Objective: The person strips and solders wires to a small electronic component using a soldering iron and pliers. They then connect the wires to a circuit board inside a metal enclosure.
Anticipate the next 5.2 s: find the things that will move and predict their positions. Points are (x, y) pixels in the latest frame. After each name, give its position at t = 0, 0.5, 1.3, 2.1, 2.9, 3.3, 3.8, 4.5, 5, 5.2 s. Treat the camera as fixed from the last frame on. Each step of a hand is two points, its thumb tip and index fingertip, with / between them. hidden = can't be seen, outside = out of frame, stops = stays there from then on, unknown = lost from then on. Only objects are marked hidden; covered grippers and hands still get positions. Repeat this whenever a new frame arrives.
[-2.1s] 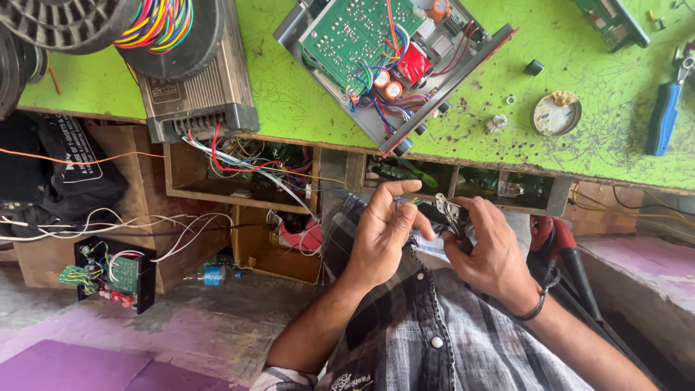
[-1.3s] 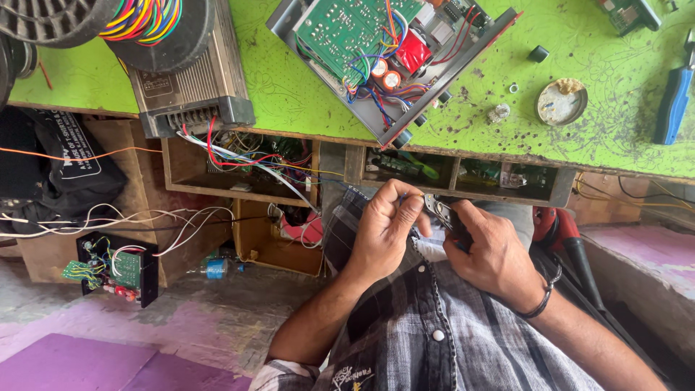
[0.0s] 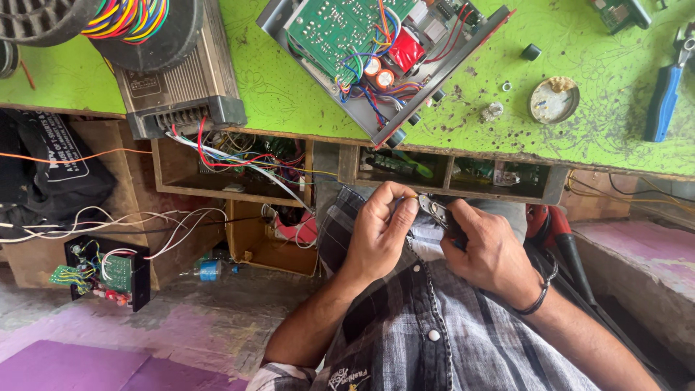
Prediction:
wire stripper with pink and black handles: (443, 218) (556, 188) outside stops
small round flux tin: (554, 100) (554, 100) (572, 96) (450, 196) (448, 196) (471, 179) (456, 191) (451, 193) (588, 127) (601, 103)
thin yellow and blue wires: (404, 197) (413, 192) (433, 200) (414, 195) (415, 197) (415, 204) (435, 209) (440, 213) (415, 198) (409, 185)
left hand: (416, 201)/(416, 202) (420, 200)/(423, 204) (442, 204)/(451, 181) (433, 192)/(420, 199) (433, 196)/(421, 208) (430, 197)/(424, 204) (429, 198)/(428, 224) (440, 203)/(437, 221) (434, 201)/(437, 203) (428, 190)/(430, 197)
right hand: (446, 238)/(449, 213) (533, 202)/(554, 194) (547, 118)/(598, 80) (449, 217)/(468, 177) (452, 214)/(465, 180) (468, 200)/(494, 159) (459, 210)/(476, 170) (460, 210)/(468, 176) (556, 145)/(619, 110) (588, 120)/(634, 87)

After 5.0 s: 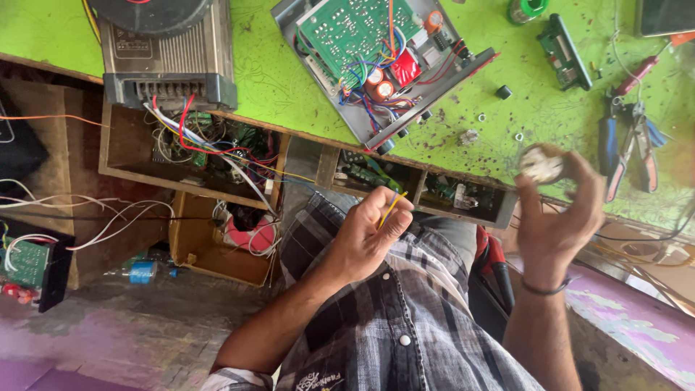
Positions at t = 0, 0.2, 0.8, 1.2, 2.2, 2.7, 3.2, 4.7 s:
small round flux tin: (541, 164) (551, 145) stops
small metal potentiometer: (468, 137) (468, 137) (432, 189) (411, 206) (409, 210) (414, 215) (426, 209) (411, 214)
thin yellow and blue wires: (389, 210) (384, 197) (393, 177) (369, 198) (367, 202) (372, 200) (386, 191) (376, 200)
left hand: (407, 214)/(408, 217) (402, 203)/(402, 211) (419, 189)/(416, 193) (393, 205)/(394, 206) (390, 202)/(388, 203) (395, 205)/(393, 207) (410, 200)/(409, 205) (396, 206)/(403, 208)
right hand: (511, 177)/(562, 154) (537, 160)/(574, 138) (446, 193)/(444, 181) (423, 210)/(422, 200) (646, 246)/(625, 241) outside outside (666, 55)/(694, 43)

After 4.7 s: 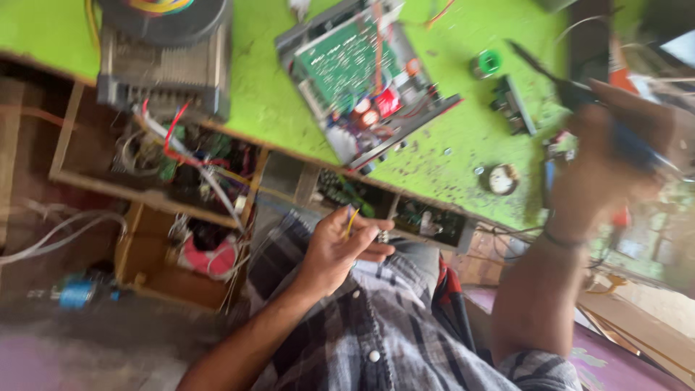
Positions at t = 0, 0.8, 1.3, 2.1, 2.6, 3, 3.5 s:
small metal potentiometer: (383, 236) (397, 243) stops
blue soldering iron: (603, 122) (512, 295) (512, 295) (562, 289) (447, 216) stops
thin yellow and blue wires: (351, 222) (365, 228) (366, 228) (366, 229) (366, 231) (367, 224) (367, 224)
left hand: (369, 227)/(376, 230) (386, 235)/(386, 241) (386, 235)/(386, 241) (387, 236)/(385, 240) (387, 238)/(387, 241) (377, 227)/(388, 239) (376, 226)/(392, 223)
right hand: (584, 114)/(602, 108) (565, 324)/(572, 306) (560, 323)/(567, 303) (588, 319)/(578, 294) (409, 259)/(416, 247) stops

